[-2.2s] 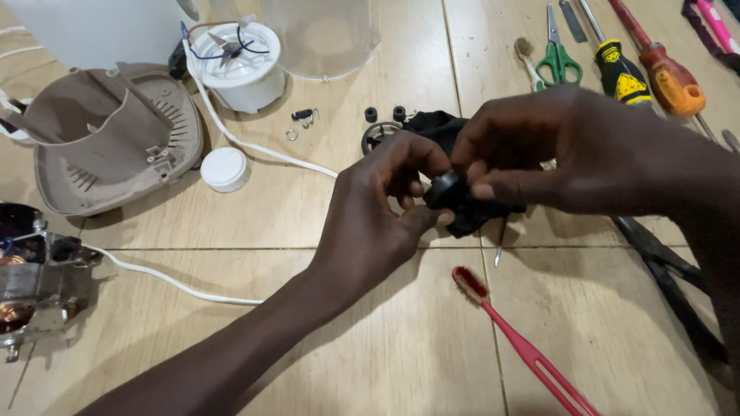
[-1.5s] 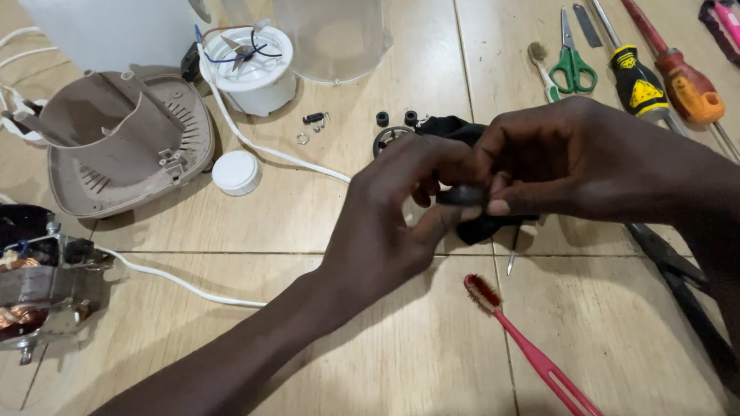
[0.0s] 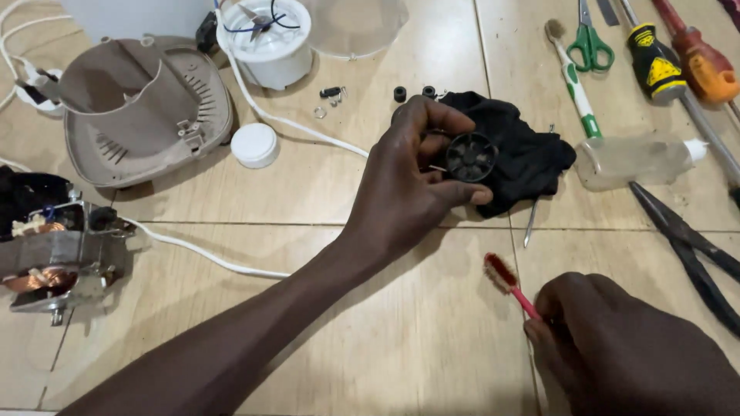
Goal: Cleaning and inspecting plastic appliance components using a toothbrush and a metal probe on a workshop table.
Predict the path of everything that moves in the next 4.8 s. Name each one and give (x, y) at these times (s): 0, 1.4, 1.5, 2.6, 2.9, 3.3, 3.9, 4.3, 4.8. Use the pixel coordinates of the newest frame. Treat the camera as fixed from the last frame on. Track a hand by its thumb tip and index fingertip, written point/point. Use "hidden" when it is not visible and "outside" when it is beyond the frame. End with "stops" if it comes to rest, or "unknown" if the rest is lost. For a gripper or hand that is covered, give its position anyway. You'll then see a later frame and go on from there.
small black finned plastic coupler: (472, 157) (464, 160) (464, 161) (473, 165) (473, 167) (473, 169) (481, 168) (483, 170) (489, 184)
red toothbrush: (541, 321) (526, 194) (546, 190) (582, 169) (594, 176) (518, 313) stops
thin metal probe: (535, 202) (535, 202) (535, 202) (535, 202) (535, 202) (535, 202) (525, 165) (519, 143) (511, 156)
left hand: (489, 197)/(464, 136) (487, 192)/(457, 146) (490, 195)/(459, 149) (486, 200)/(482, 159) (484, 204)/(483, 157) (485, 205)/(485, 157) (480, 194)/(501, 152) (484, 202)/(503, 152) (469, 201)/(516, 164)
right hand: (501, 331)/(512, 308) (527, 213)/(514, 182) (545, 200)/(531, 179) (573, 172)/(551, 166) (612, 186)/(585, 172) (559, 266)/(535, 257) (641, 174)/(647, 215) (541, 155)/(531, 143) (534, 175)/(517, 181)

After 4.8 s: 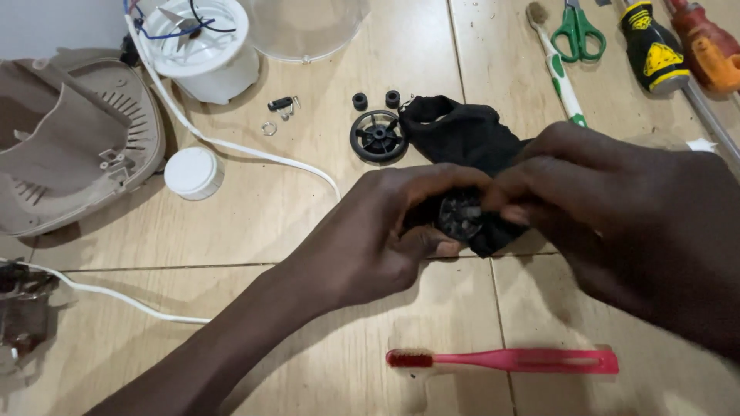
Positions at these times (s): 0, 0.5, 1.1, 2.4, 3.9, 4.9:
thin metal probe: (482, 187) (479, 199) (461, 203) (489, 205) (498, 212) (479, 220)
left hand: (439, 235)/(492, 191) (461, 247)/(482, 193) (468, 254)/(471, 190) (456, 256)/(476, 201) (457, 259)/(475, 206) (448, 257)/(479, 206)
right hand: (513, 204)/(494, 210) (511, 204)/(500, 193) (498, 235)/(481, 201) (578, 227)/(508, 194) (539, 210)/(510, 202) (523, 241)/(494, 233)

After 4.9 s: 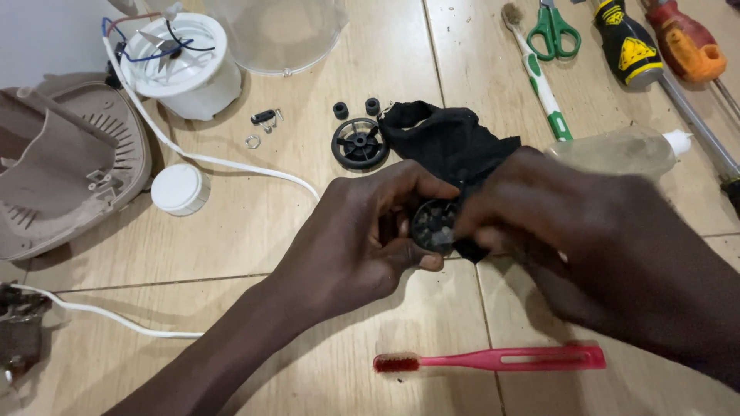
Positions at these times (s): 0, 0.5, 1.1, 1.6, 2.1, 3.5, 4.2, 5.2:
small black finned plastic coupler: (436, 225) (438, 219) (441, 233) (439, 232) (440, 233) (448, 253) (452, 257) (456, 260)
thin metal probe: (447, 220) (438, 224) (443, 214) (451, 232) (461, 222) (564, 156) hidden (575, 168)
left hand: (428, 258)/(453, 206) (430, 243)/(454, 197) (451, 279)/(474, 205) (451, 272)/(472, 214) (440, 267)/(470, 212) (457, 309)/(474, 233) (453, 310)/(479, 235) (445, 269)/(471, 238)
right hand: (497, 238)/(469, 232) (503, 246)/(460, 219) (486, 225)/(465, 206) (489, 243)/(472, 226) (498, 229)/(477, 215) (538, 165)/(525, 163) (479, 226)/(479, 218) (570, 133)/(526, 97)

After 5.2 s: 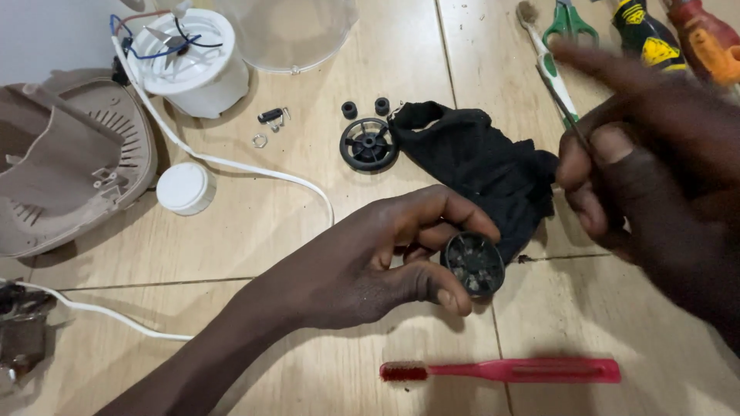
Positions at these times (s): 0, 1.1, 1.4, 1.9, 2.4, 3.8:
thin metal probe: (601, 171) (595, 215) (595, 223) (603, 198) (604, 178) (647, 241)
right hand: (598, 135)/(550, 96) (517, 222)/(488, 223) (508, 220)/(483, 233) (514, 219)/(490, 233) (529, 203)/(504, 233) (542, 233)/(541, 205)

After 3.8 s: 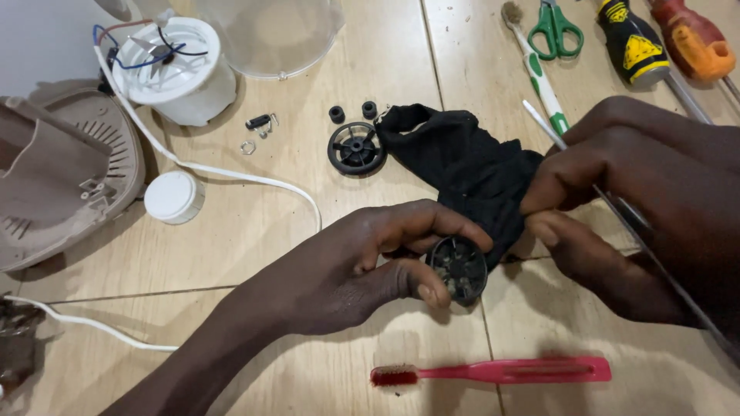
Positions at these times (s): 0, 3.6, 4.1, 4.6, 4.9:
small black finned plastic coupler: (457, 269) (453, 260) (452, 256) (454, 249) (453, 249)
thin metal probe: (634, 235) (588, 211) (590, 210) (592, 209) (589, 190)
left hand: (443, 269)/(488, 246) (455, 315)/(454, 236) (455, 305)/(451, 238) (459, 296)/(459, 222) (455, 284)/(465, 227)
right hand: (531, 229)/(530, 201) (507, 251)/(510, 234) unknown

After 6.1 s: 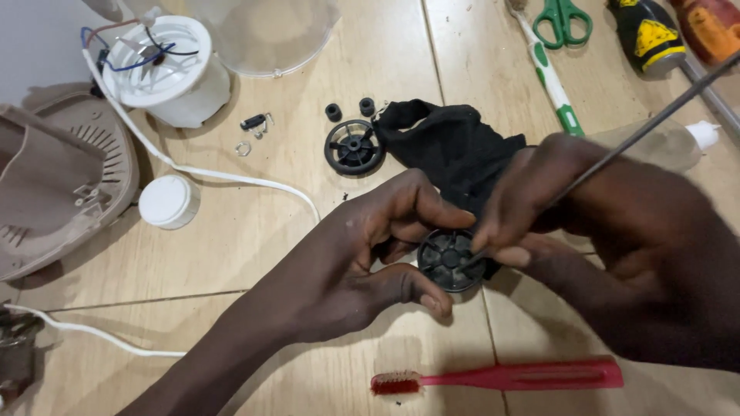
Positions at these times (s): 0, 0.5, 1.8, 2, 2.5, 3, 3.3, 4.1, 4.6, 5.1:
small black finned plastic coupler: (450, 260) (451, 264) (457, 268) (457, 269) (458, 273) (456, 258) (451, 259) (451, 246) (450, 255) (447, 251)
thin metal probe: (595, 168) (575, 171) (593, 177) (585, 209) (595, 208) (609, 145) (624, 248) (613, 156) (610, 174) (602, 266)
left hand: (449, 283)/(469, 231) (445, 277)/(469, 240) (435, 272)/(473, 242) (451, 281)/(474, 244) (460, 283)/(469, 254) (477, 301)/(479, 241) (484, 307)/(453, 240) (474, 295)/(467, 228) (488, 318)/(449, 241) (487, 307)/(441, 243)
right hand: (503, 246)/(501, 237) (489, 253)/(479, 245) (501, 259)/(484, 257) (501, 263)/(488, 281) (493, 269)/(479, 283) (515, 241)/(509, 232) (505, 256)/(502, 247) (507, 214)/(507, 199) (503, 220)/(516, 198) (491, 270)/(500, 247)

